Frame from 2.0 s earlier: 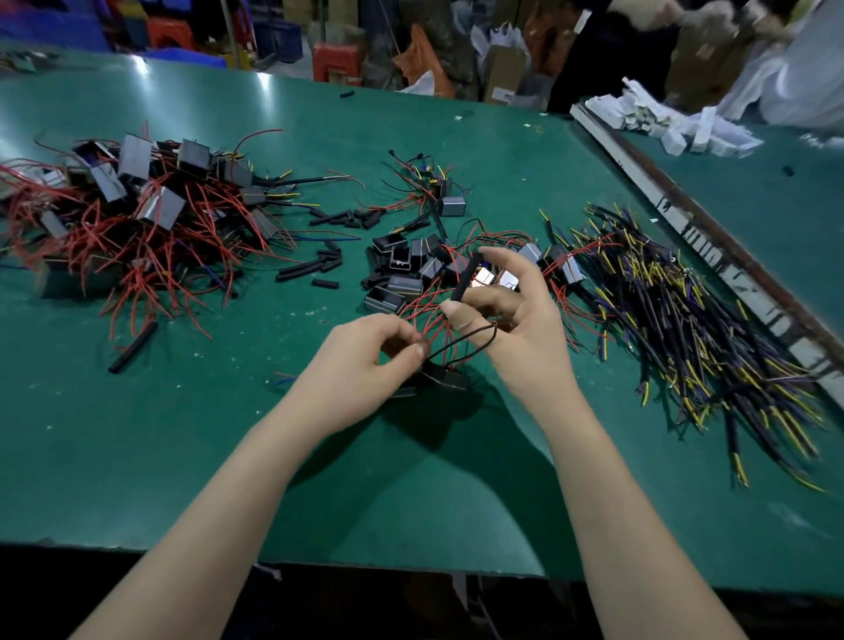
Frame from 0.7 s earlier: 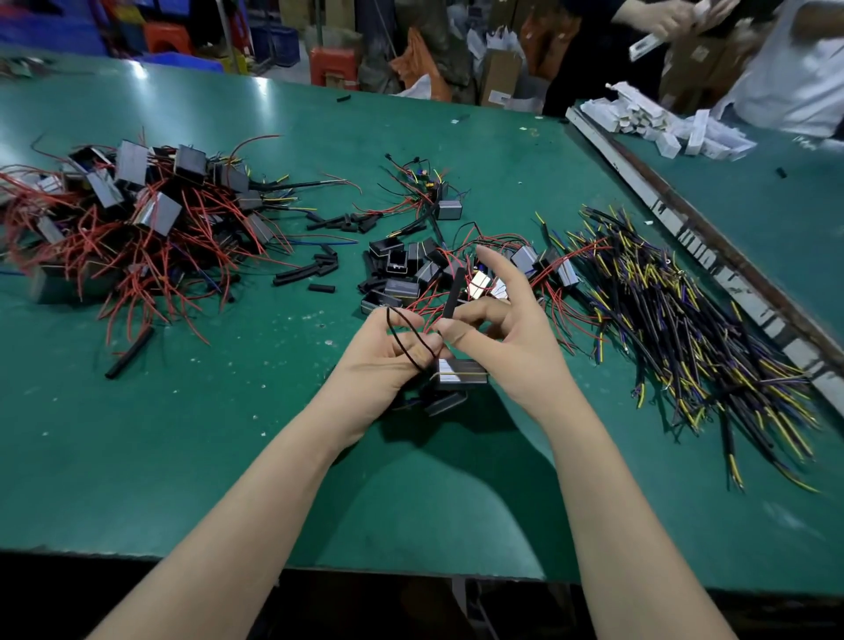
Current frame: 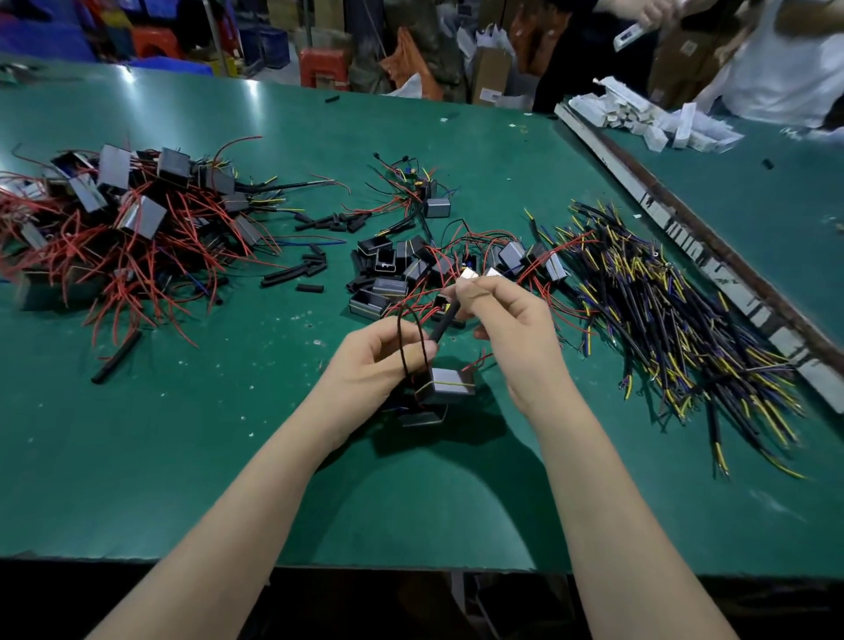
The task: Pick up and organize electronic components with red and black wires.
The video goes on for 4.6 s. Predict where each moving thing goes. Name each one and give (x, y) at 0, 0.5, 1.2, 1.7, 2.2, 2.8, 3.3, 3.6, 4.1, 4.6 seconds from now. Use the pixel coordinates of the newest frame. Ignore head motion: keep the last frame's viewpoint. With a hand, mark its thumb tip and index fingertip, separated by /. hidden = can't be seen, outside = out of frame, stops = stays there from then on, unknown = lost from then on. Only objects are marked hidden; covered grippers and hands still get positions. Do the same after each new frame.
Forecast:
pair of gray box modules with red and black wires: (439, 392) (449, 393) (426, 376) (404, 379) (420, 380) (407, 373) (416, 380) (412, 383) (392, 386) (387, 396)
black heat-shrink sleeve: (444, 321) (459, 346) hidden hidden hidden hidden hidden hidden hidden (423, 346)
left hand: (434, 347)/(432, 353) (446, 334)/(465, 313) (441, 324)/(449, 330) (452, 343)/(449, 347) (441, 323)/(464, 344) (448, 330)/(451, 335) (434, 312)/(451, 319) (434, 317)/(451, 328) (430, 314)/(444, 328) (428, 305)/(443, 328)
right hand: (460, 287)/(448, 292) (477, 282)/(469, 290) (485, 292)/(476, 285) (475, 327)/(488, 290) (471, 315)/(448, 297) (462, 310)/(481, 336) (463, 300)/(444, 299) (459, 312)/(456, 300) (449, 309)/(456, 319) (489, 306)/(470, 317)

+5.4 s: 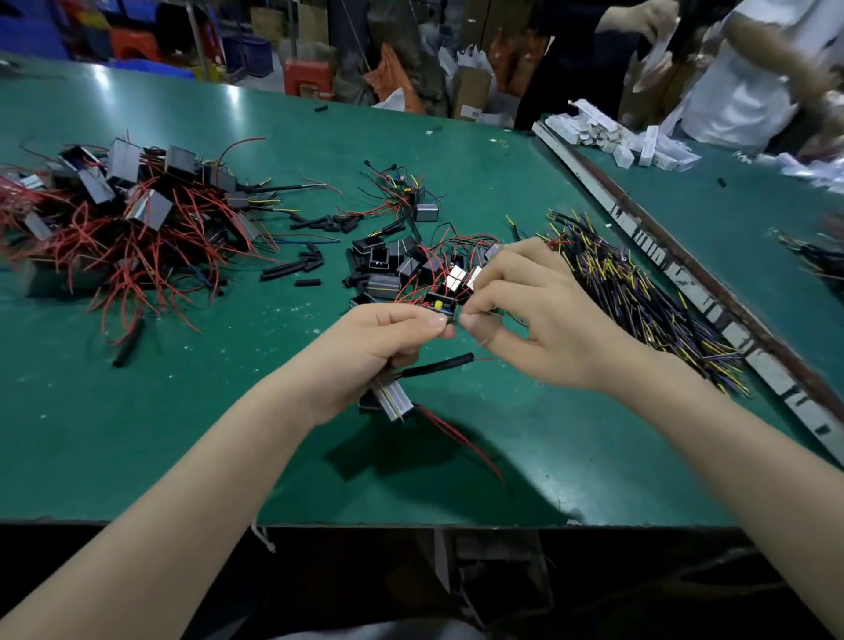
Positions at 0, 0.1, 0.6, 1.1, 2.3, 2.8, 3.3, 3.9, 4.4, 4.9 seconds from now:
pair of gray box modules with red and black wires: (390, 397) (385, 391) (393, 395) (399, 409) (391, 389) (393, 404) (385, 379) (380, 353) (349, 355) (355, 356)
black heat-shrink sleeve: (438, 366) (437, 350) (437, 341) (446, 366) (432, 364) (434, 361) hidden hidden (364, 324) (376, 323)
black heat-shrink sleeve: (128, 342) (128, 342) (128, 342) (128, 342) (128, 342) (128, 342) (128, 342) (128, 342) (188, 332) (242, 322)
left hand: (448, 324)/(457, 342) (444, 321)/(448, 332) (438, 312)/(444, 333) (453, 333)/(455, 349) (444, 334)/(438, 335) (426, 331)/(432, 340) (393, 318)/(399, 327) (391, 294)/(394, 288) (136, 336)/(153, 307) (223, 339)/(236, 299)
right hand: (462, 312)/(468, 316) (461, 322)/(466, 331) (471, 312)/(452, 329) (470, 316)/(449, 301) (459, 338)/(461, 368) (438, 321)/(438, 356) (432, 290)/(434, 320) (397, 294)/(383, 296) (368, 304)/(365, 303) (390, 310)/(377, 319)

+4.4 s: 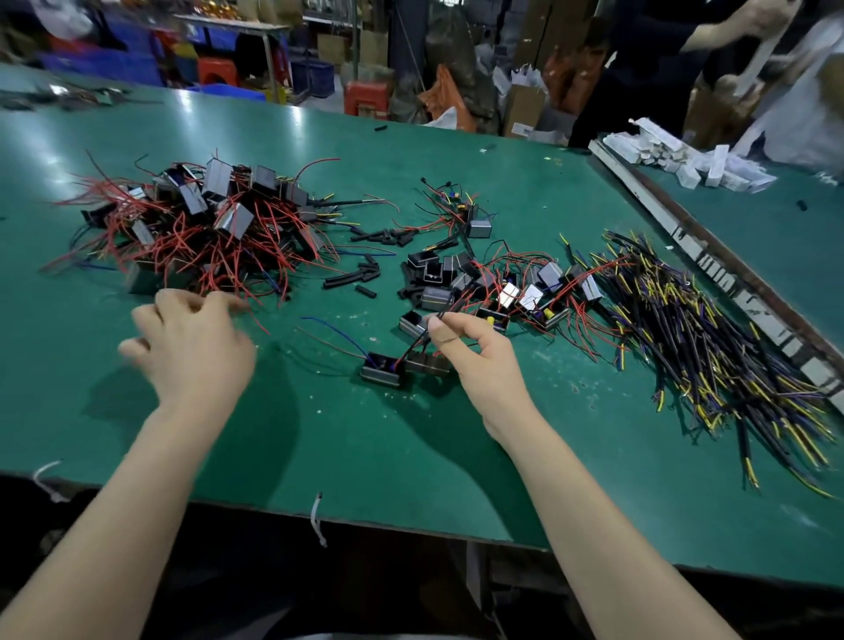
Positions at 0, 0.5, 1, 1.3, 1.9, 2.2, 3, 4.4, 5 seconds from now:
pair of gray box modules with red and black wires: (406, 366) (410, 366) (432, 396) (435, 395) (434, 396) (432, 399) (448, 375) (447, 389) (446, 379)
black heat-shrink sleeve: (422, 337) (432, 336) (440, 371) (449, 354) (449, 359) hidden hidden (475, 352) (483, 361)
black heat-shrink sleeve: (265, 333) (308, 328) (423, 279) (435, 281) (465, 323) hidden hidden hidden hidden
left hand: (218, 335)/(233, 309) (290, 342)/(303, 306) (428, 270)/(442, 279) (437, 271)/(447, 274) (432, 319)/(450, 293) (473, 318)/(475, 303) (503, 316)/(520, 307) (494, 331)/(497, 341) (481, 324)/(487, 331)
right hand: (427, 317)/(424, 317) (446, 324)/(434, 333) (455, 321)/(439, 339) (463, 317)/(454, 326) (479, 315)/(466, 316) (480, 319)/(478, 315) (514, 308)/(513, 306) (509, 314)/(507, 328) (531, 320)/(521, 297)

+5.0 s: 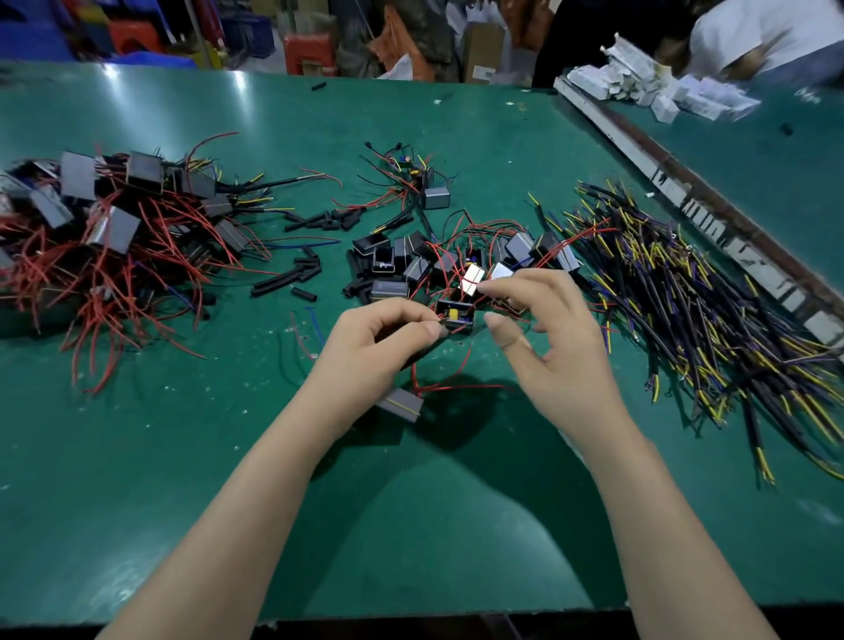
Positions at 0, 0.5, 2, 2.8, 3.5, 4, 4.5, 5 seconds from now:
pair of gray box modules with red and black wires: (398, 402) (399, 429) (402, 424) (396, 428) (413, 404) (399, 420) (412, 406) (407, 404)
black heat-shrink sleeve: (440, 377) (448, 388) (462, 385) (460, 393) (457, 389) (455, 387) stops
left hand: (436, 327)/(442, 338) (450, 353)/(467, 367) (452, 336)/(464, 350) (456, 341)/(460, 363) (452, 332)/(454, 339) (455, 344)/(468, 354) (465, 358)/(462, 358) (454, 322)/(457, 330)
right hand: (496, 315)/(481, 288) (467, 338)/(457, 320) (478, 320)/(474, 292) (467, 332)/(450, 326) (494, 315)/(479, 340) (472, 326)/(463, 321) (488, 348)/(478, 376) (484, 314)/(476, 299)

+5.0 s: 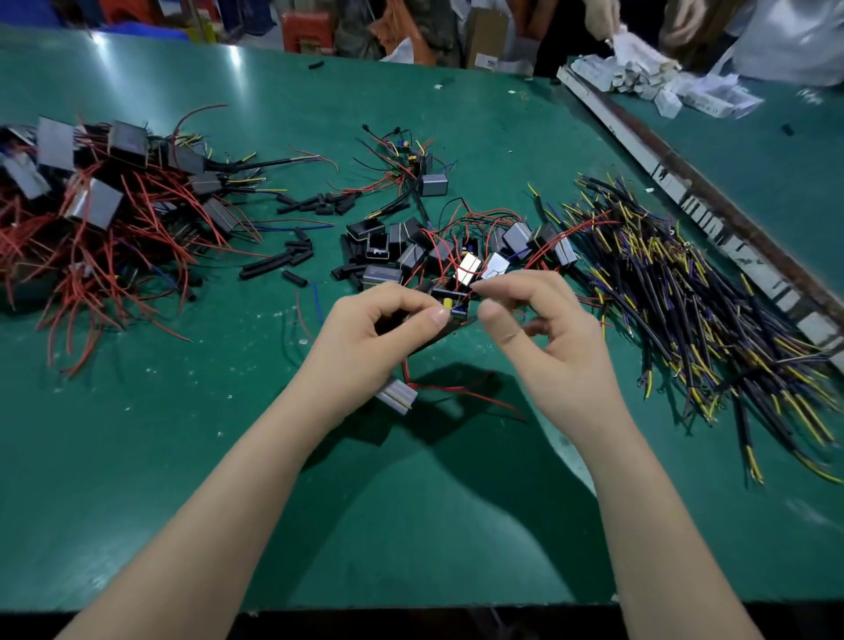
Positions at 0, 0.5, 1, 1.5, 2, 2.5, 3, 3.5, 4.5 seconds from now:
pair of gray box modules with red and black wires: (396, 395) (384, 410) (404, 398) (392, 413) (404, 399) (392, 404) (409, 387) (399, 407) (400, 391)
black heat-shrink sleeve: (442, 375) (440, 373) (442, 371) (444, 369) (439, 361) (433, 353) (439, 356) (445, 360) hidden
left hand: (447, 312)/(449, 320) (458, 333)/(457, 346) (452, 325)/(451, 330) (465, 332)/(466, 345) (450, 325)/(443, 327) (448, 315)/(449, 328) (456, 334)/(454, 328) (451, 317)/(462, 333) (440, 308)/(448, 315)
right hand: (478, 305)/(469, 290) (466, 316)/(466, 319) (487, 306)/(472, 320) (466, 315)/(459, 310) (479, 313)/(478, 346) (465, 317)/(459, 292) (480, 324)/(466, 352) (471, 308)/(469, 283) (475, 303)/(474, 277)

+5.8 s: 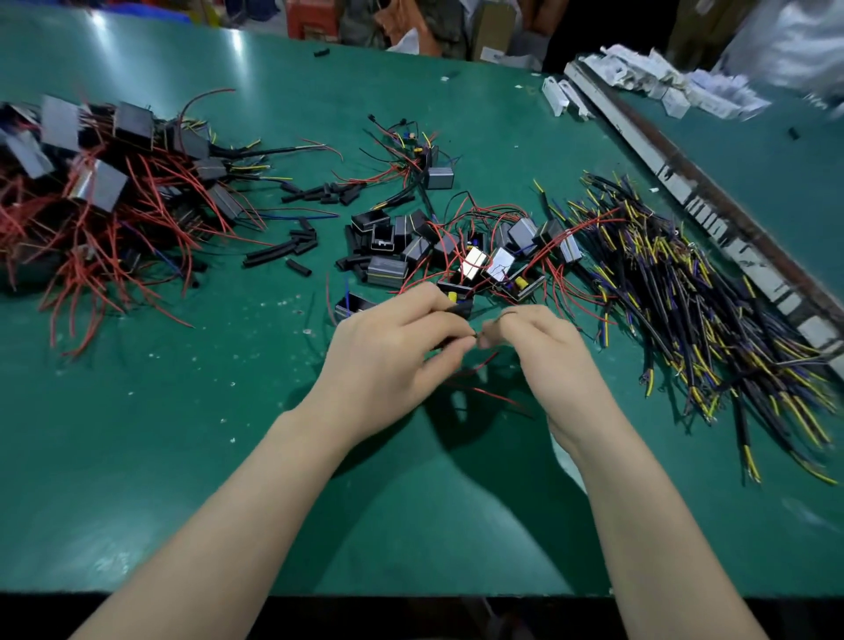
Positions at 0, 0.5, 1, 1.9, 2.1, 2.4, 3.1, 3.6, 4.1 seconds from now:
pair of gray box modules with red and black wires: (409, 383) (391, 411) (400, 383) (392, 410) (399, 396) (404, 393) stops
black heat-shrink sleeve: hidden (454, 375) (453, 376) (452, 377) (454, 340) hidden hidden hidden hidden
black heat-shrink sleeve: hidden hidden hidden hidden hidden hidden (457, 315) (526, 289) (506, 300)
left hand: (466, 333)/(461, 330) (462, 326)/(466, 336) (457, 323)/(454, 322) (464, 327)/(470, 340) (456, 323)/(458, 322) (453, 321)/(453, 316) (466, 348)/(466, 344) (454, 320)/(456, 314) (454, 324)/(458, 323)
right hand: (487, 325)/(469, 341) (475, 302)/(477, 284) (481, 325)/(472, 335) (478, 302)/(474, 306) (472, 310)/(476, 327) (471, 305)/(469, 312) (459, 314)/(461, 312) (560, 283)/(561, 274) (541, 282)/(544, 273)

